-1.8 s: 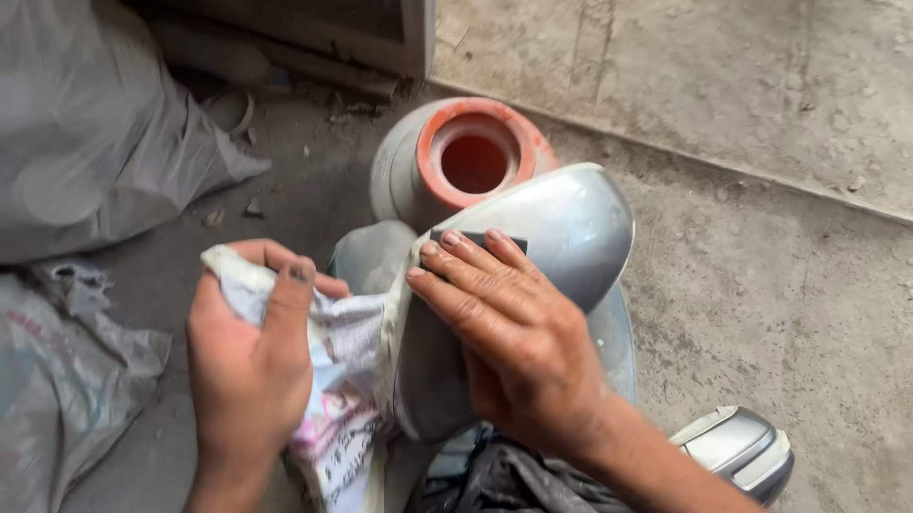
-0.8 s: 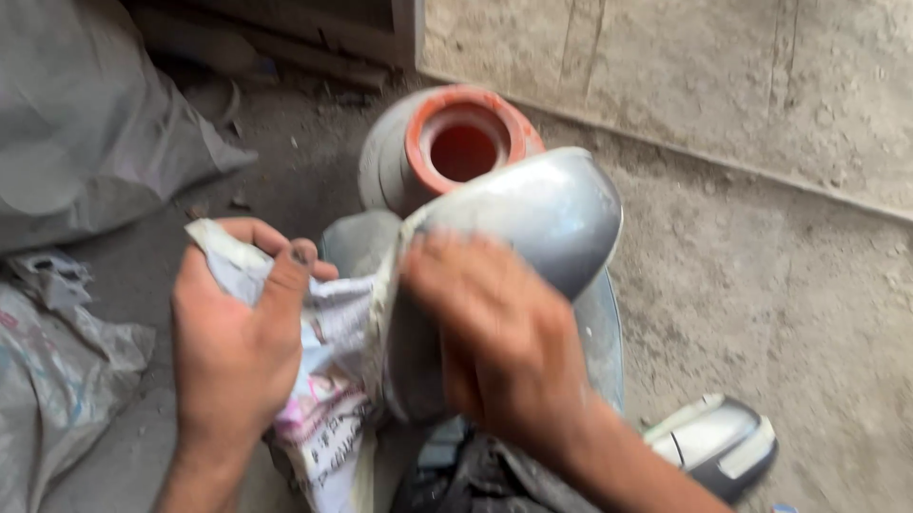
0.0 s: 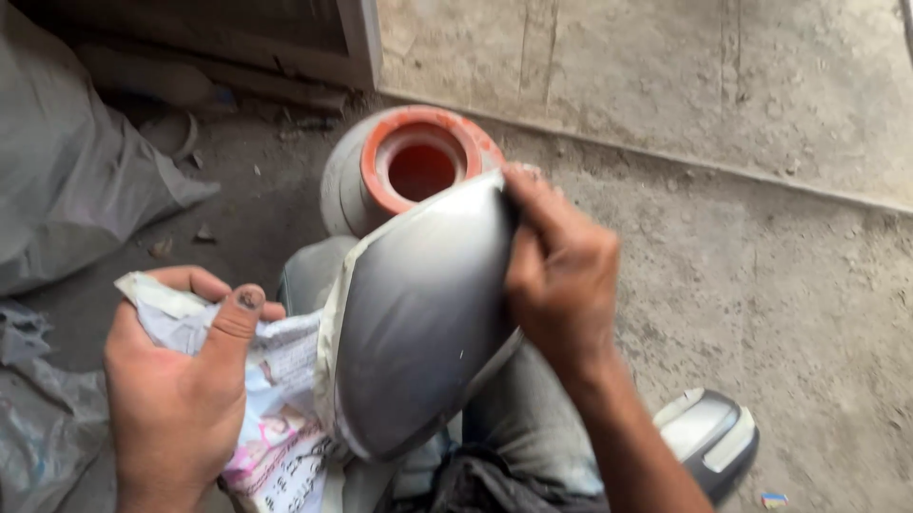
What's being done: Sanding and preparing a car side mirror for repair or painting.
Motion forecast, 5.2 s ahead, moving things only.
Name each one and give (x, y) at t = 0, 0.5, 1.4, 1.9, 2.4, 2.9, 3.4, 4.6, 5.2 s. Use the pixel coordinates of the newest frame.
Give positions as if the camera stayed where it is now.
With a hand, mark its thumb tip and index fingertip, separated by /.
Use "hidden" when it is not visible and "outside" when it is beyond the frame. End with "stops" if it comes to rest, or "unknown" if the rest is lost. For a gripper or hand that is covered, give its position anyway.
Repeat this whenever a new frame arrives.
small black piece of sandpaper: (511, 207) hidden hidden hidden hidden hidden hidden (474, 261) (365, 403)
left hand: (251, 294)/(223, 292) (252, 294)/(219, 294) (255, 292)/(239, 289) (251, 296)/(231, 294) (246, 276)/(224, 277) (252, 276)/(223, 278) (255, 275)/(232, 279) (266, 275)/(233, 281) (256, 276)/(223, 277)
right hand: (537, 224)/(510, 174) (485, 281)/(451, 228) (423, 323)/(373, 289) (395, 297)/(353, 278) (373, 356)/(311, 323) (360, 380)/(313, 342) (382, 454)/(341, 419) (457, 295)/(472, 221) (400, 433)/(356, 411)

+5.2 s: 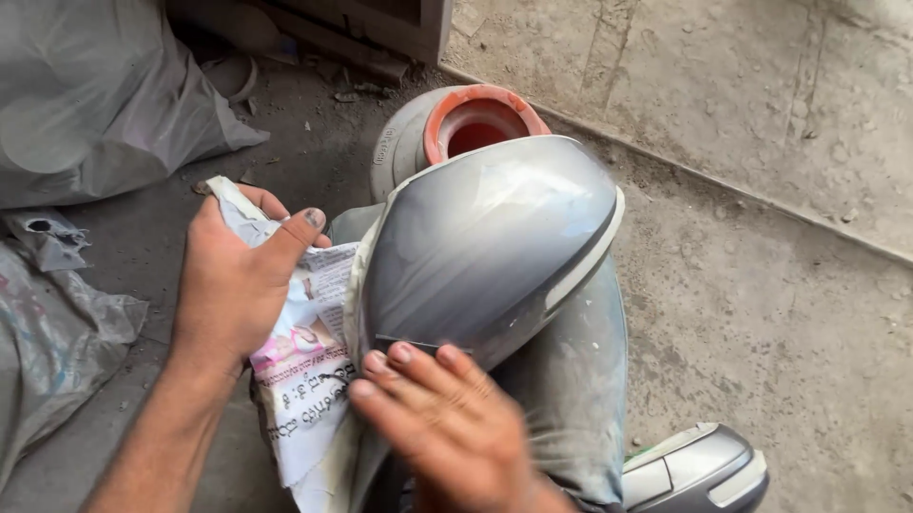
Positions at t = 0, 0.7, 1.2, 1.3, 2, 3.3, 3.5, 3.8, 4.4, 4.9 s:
silver car side mirror masked with tape and newspaper: (482, 256) (484, 258) (483, 263) (486, 260) (493, 262) (456, 287) (463, 275) (466, 274) (457, 275) (449, 282)
small black piece of sandpaper: (411, 351) (444, 310) (468, 280) (521, 240) hidden (375, 316) (377, 320) (380, 325) (399, 269) (414, 225)
left hand: (315, 217)/(282, 213) (320, 218)/(288, 212) (320, 220)/(292, 220) (321, 218)/(294, 216) (324, 221)/(299, 220) (318, 231)/(294, 230) (322, 223)/(300, 221) (323, 223)/(298, 222) stops
right hand: (439, 386)/(403, 356) (521, 289)/(496, 239) (471, 353)/(430, 306) (550, 271)/(510, 224) (504, 301)/(472, 268) (425, 359)/(374, 367) (419, 392)/(370, 393) (398, 404)/(360, 407) (430, 310)/(391, 309) (442, 261)/(398, 249)

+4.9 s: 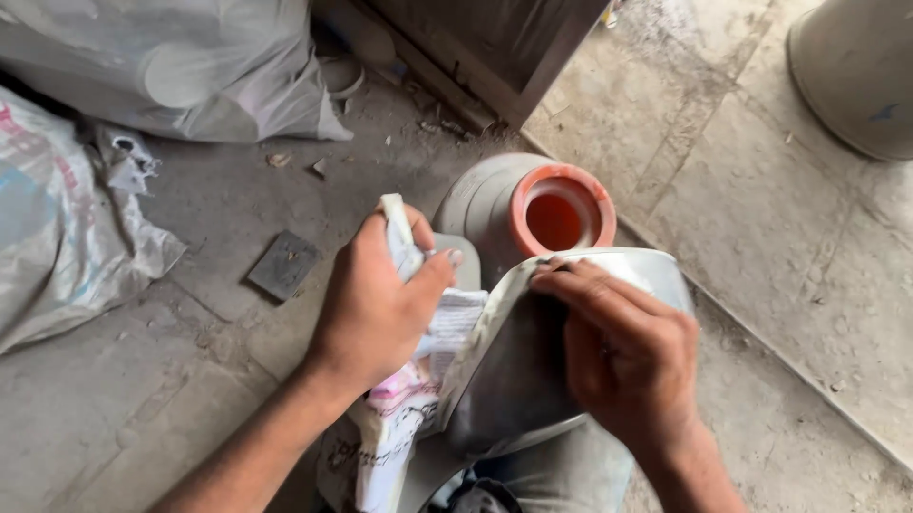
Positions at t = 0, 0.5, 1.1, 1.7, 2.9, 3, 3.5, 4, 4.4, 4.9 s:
silver car side mirror masked with tape and newspaper: (556, 345) (571, 338) (569, 338) (588, 344) (574, 320) (578, 316) (566, 320) (580, 325) (585, 323) (578, 328)
small black piece of sandpaper: (551, 285) (533, 290) (650, 268) (564, 300) (498, 364) (517, 354) (628, 298) (525, 394) (516, 367) (640, 310)
left hand: (451, 256)/(429, 250) (453, 252)/(429, 245) (450, 253)/(425, 244) (454, 254)/(428, 246) (444, 237)/(419, 228) (444, 237)/(420, 229) (438, 239)/(416, 230) (446, 244)/(424, 231) (448, 247)/(421, 233) (452, 249)/(424, 238)
right hand: (563, 325)/(532, 303) (553, 327)/(524, 290) (650, 276)/(634, 249) (520, 355)/(511, 304) (500, 388)/(494, 353) (559, 376)/(538, 333) (601, 362)/(590, 312) (510, 462)/(506, 394) (493, 424)/(486, 354) (648, 340)/(648, 283)

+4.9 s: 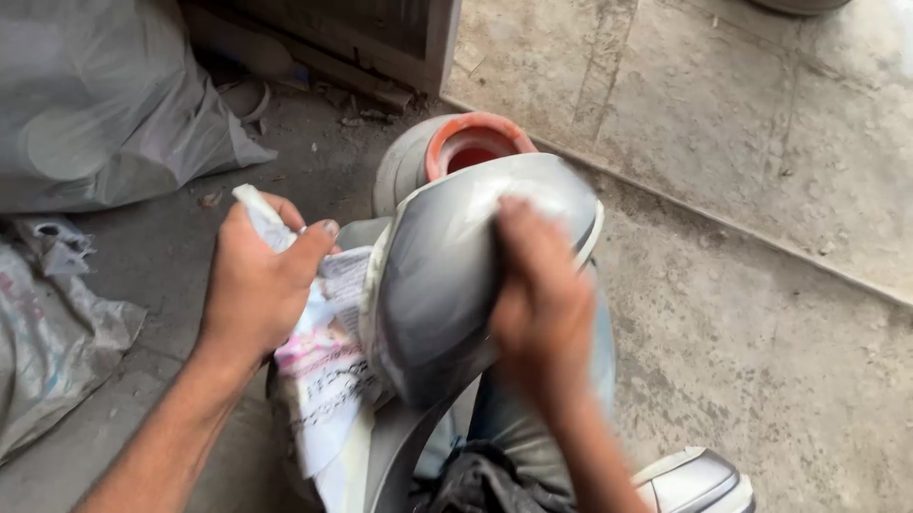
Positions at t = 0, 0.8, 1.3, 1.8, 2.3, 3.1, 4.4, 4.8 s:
silver car side mirror masked with tape and newspaper: (478, 271) (481, 277) (473, 278) (464, 289) (557, 277) (435, 282) (355, 244) (391, 260)
small black piece of sandpaper: (502, 235) (554, 192) (521, 246) (560, 186) (706, 62) (565, 2) hidden hidden
left hand: (330, 230)/(302, 227) (331, 231)/(304, 228) (327, 234)/(300, 235) (311, 236)/(292, 242) (293, 264)/(267, 276) (173, 53)/(351, 60) outside/(498, 77) outside/(535, 83)
right hand: (519, 261)/(499, 207) (576, 203)/(552, 164) (549, 254)/(518, 217) (589, 192)/(577, 167) (762, 75)/(746, 20) outside unknown

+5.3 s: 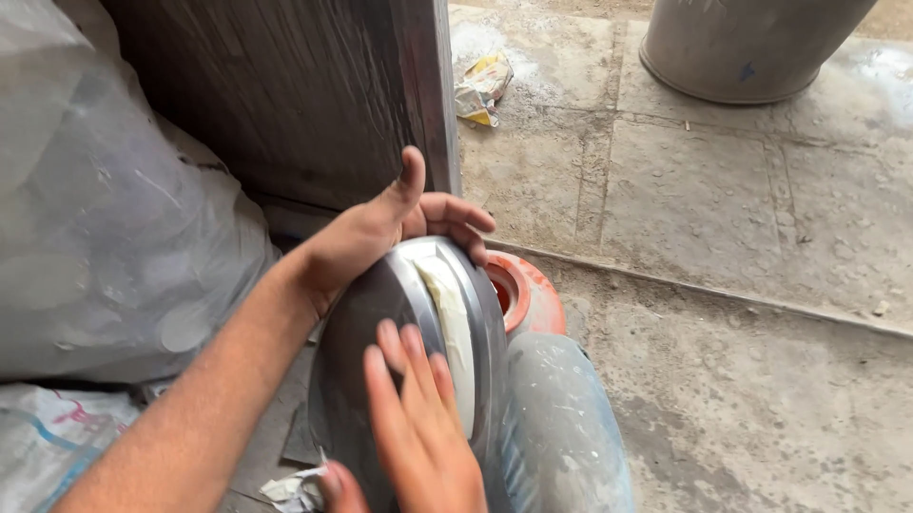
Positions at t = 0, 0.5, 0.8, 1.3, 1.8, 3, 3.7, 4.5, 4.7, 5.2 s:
silver car side mirror masked with tape and newspaper: (408, 370) (405, 381) (406, 394) (405, 404) (401, 411) (421, 403) (416, 399) (424, 405) (424, 406) (424, 395)
small black piece of sandpaper: hidden (412, 401) (410, 385) (406, 353) (401, 312) (375, 301) (374, 318) (377, 313) (377, 311) (396, 301)
left hand: (407, 156)/(485, 236) (400, 152)/(486, 234) (402, 162)/(500, 250) (370, 156)/(495, 237) (387, 149)/(497, 234) (394, 164)/(498, 222) (372, 172)/(483, 221) (383, 169)/(484, 223) (377, 172)/(476, 222) (373, 172)/(475, 219)
right hand: (341, 465)/(387, 372) (372, 486)/(389, 413) (360, 439)/(373, 354) (363, 426)/(387, 348) (376, 403)/(379, 307) (390, 346)/(362, 330) (392, 338)/(360, 333) (392, 326)/(364, 329) (391, 344)/(369, 354) (389, 348)/(364, 345)

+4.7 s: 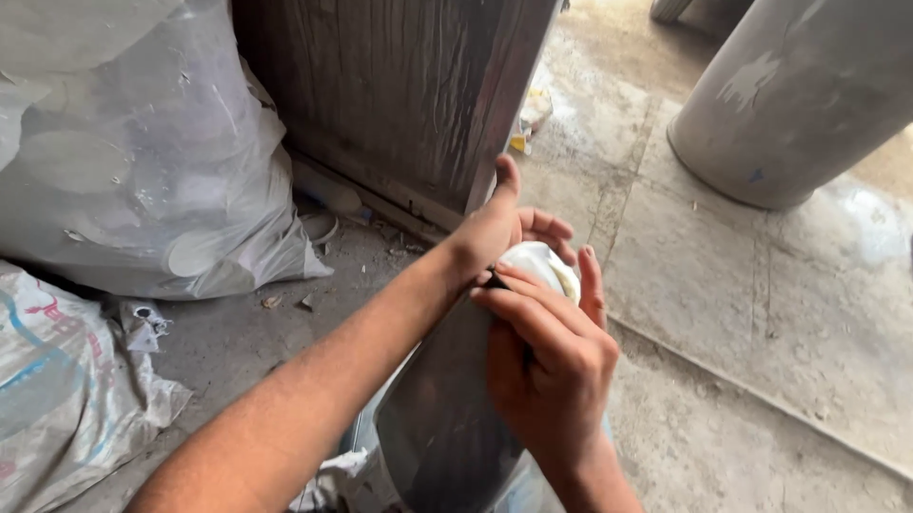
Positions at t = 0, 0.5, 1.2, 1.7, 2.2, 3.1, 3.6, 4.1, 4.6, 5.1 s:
silver car side mirror masked with tape and newspaper: (462, 388) (467, 377) (469, 384) (474, 380) (460, 373) (462, 382) (474, 371) (499, 347) (499, 356) (496, 360)
small black piece of sandpaper: (495, 282) (516, 278) (546, 272) (569, 290) (546, 240) hidden hidden hidden (508, 304) (530, 312)
left hand: (489, 157)/(555, 231) (486, 156)/(556, 228) (503, 155)/(565, 232) (507, 152)/(567, 226) (502, 158)/(560, 224) (503, 158)/(554, 223) (486, 156)/(543, 221) (573, 199)/(578, 241) (582, 203)/(579, 237) (594, 186)/(572, 238)
right hand: (500, 315)/(475, 319) (503, 319)/(481, 309) (492, 318)/(530, 265) (534, 325)/(540, 275) (522, 280)/(527, 237) (503, 330)/(505, 276) (534, 309)/(524, 254) (441, 413)/(419, 381) (487, 370)/(466, 329) (513, 392)/(494, 353)

